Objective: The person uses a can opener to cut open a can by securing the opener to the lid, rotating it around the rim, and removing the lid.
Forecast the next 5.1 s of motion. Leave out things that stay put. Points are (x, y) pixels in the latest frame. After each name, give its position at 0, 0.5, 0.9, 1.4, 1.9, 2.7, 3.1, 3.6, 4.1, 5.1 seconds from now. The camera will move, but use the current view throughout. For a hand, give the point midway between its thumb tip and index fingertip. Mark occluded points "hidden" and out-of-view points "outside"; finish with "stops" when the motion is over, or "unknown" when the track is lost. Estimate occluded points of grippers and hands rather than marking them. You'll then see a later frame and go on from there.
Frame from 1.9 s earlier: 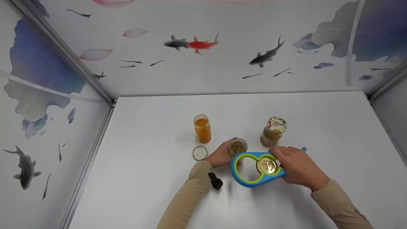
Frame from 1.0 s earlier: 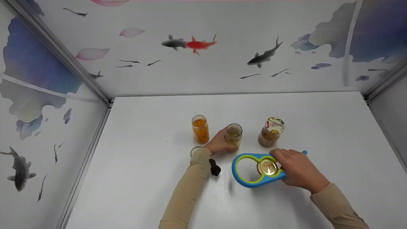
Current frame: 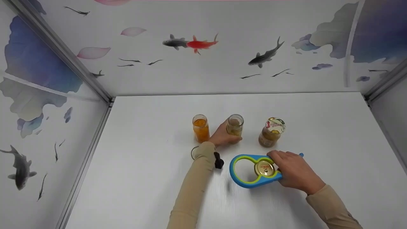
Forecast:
blue and green jar opener: (258, 170) (260, 171) (260, 172) (259, 173) (258, 173) (256, 171) (253, 169) (251, 165) (258, 161) (261, 163)
gold metal lid: (265, 168) (267, 169) (266, 170) (266, 171) (265, 172) (261, 169) (259, 168) (250, 181) (250, 181) (245, 175)
left hand: (242, 129) (241, 127) (240, 126) (237, 132) (233, 137) (233, 148) (243, 154) (251, 157) (256, 177) (255, 178)
right hand: (273, 168) (275, 169) (274, 170) (273, 172) (272, 172) (269, 170) (267, 169) (263, 166) (270, 164) (274, 166)

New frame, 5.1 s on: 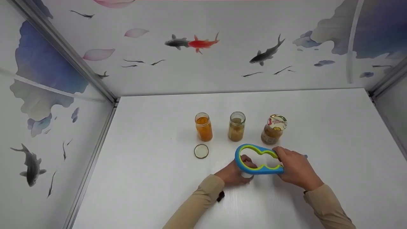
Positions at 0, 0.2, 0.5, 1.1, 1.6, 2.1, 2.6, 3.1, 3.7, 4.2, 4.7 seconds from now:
blue and green jar opener: (263, 160) (264, 161) (266, 161) (268, 162) (270, 164) (277, 165) (291, 166) (299, 165) (308, 169) (312, 172) (312, 170)
gold metal lid: (247, 172) (241, 167) (235, 155) hidden hidden hidden (236, 153) stops
left hand: (257, 175) (252, 167) (247, 158) (247, 155) (249, 155) (255, 153) (262, 147) (269, 136) (273, 130) (277, 130) (277, 136)
right hand: (276, 163) (277, 164) (278, 164) (281, 166) (282, 168) (288, 170) (303, 172) (311, 174) (320, 178) (324, 181) (324, 180)

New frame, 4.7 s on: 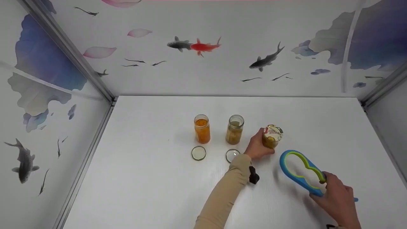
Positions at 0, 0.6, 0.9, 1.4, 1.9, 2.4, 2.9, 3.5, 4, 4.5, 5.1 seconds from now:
blue and green jar opener: (307, 175) (304, 165) (291, 160) (280, 156) (277, 157) (272, 157) (271, 164) (272, 173) (276, 171) (287, 166) (288, 174)
labeled glass jar of yellow fruit: (271, 139) (268, 149) (273, 154) (277, 160) (278, 162) (273, 162) (270, 168) (269, 174) (269, 170) (269, 166) (265, 145)
printed metal lid: (273, 132) (272, 142) (277, 150) (280, 156) (282, 158) (276, 159) (274, 165) (276, 172) (280, 170) (291, 167) (291, 173)
left hand: (274, 141) (274, 149) (277, 156) (283, 162) (283, 162) (279, 164) (276, 170) (277, 180) unknown
right hand: (318, 185) (315, 173) (304, 166) (291, 162) (289, 162) (290, 165) (289, 168) (289, 171) (291, 169) (303, 169) (303, 177)

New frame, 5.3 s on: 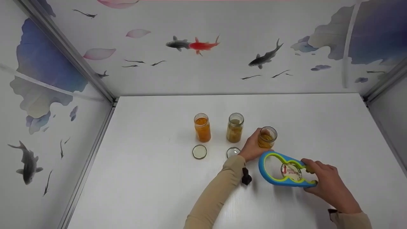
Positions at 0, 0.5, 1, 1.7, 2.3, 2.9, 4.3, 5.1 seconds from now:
blue and green jar opener: (288, 170) (288, 172) (289, 172) (290, 173) (287, 172) (280, 172) (272, 170) (279, 169)
labeled glass jar of yellow fruit: (266, 139) (269, 133) stops
printed metal lid: (291, 170) (291, 172) (292, 173) (292, 174) (290, 173) (282, 172) (272, 170) (268, 168)
left hand: (273, 141) (275, 135) (274, 133) (269, 133) (262, 147) (272, 161) (272, 159) (274, 167)
right hand: (303, 176) (303, 177) (304, 178) (304, 180) (301, 178) (294, 177) (286, 173) (293, 174)

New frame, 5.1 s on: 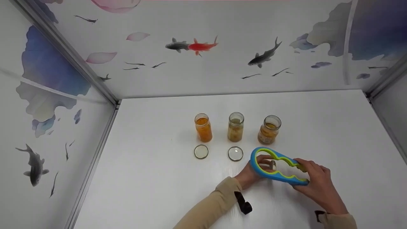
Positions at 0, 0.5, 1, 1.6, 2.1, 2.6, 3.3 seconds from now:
blue and green jar opener: (280, 167) (292, 166) (294, 165) (298, 166) (301, 166) (304, 159) (299, 147)
printed metal lid: (269, 167) (271, 161) (270, 158) stops
left hand: (276, 165) (276, 162) (275, 156) (276, 154) (271, 152) (257, 154) (236, 157)
right hand: (294, 172) (306, 172) (308, 173) (312, 175) (316, 176) (319, 172) (314, 159)

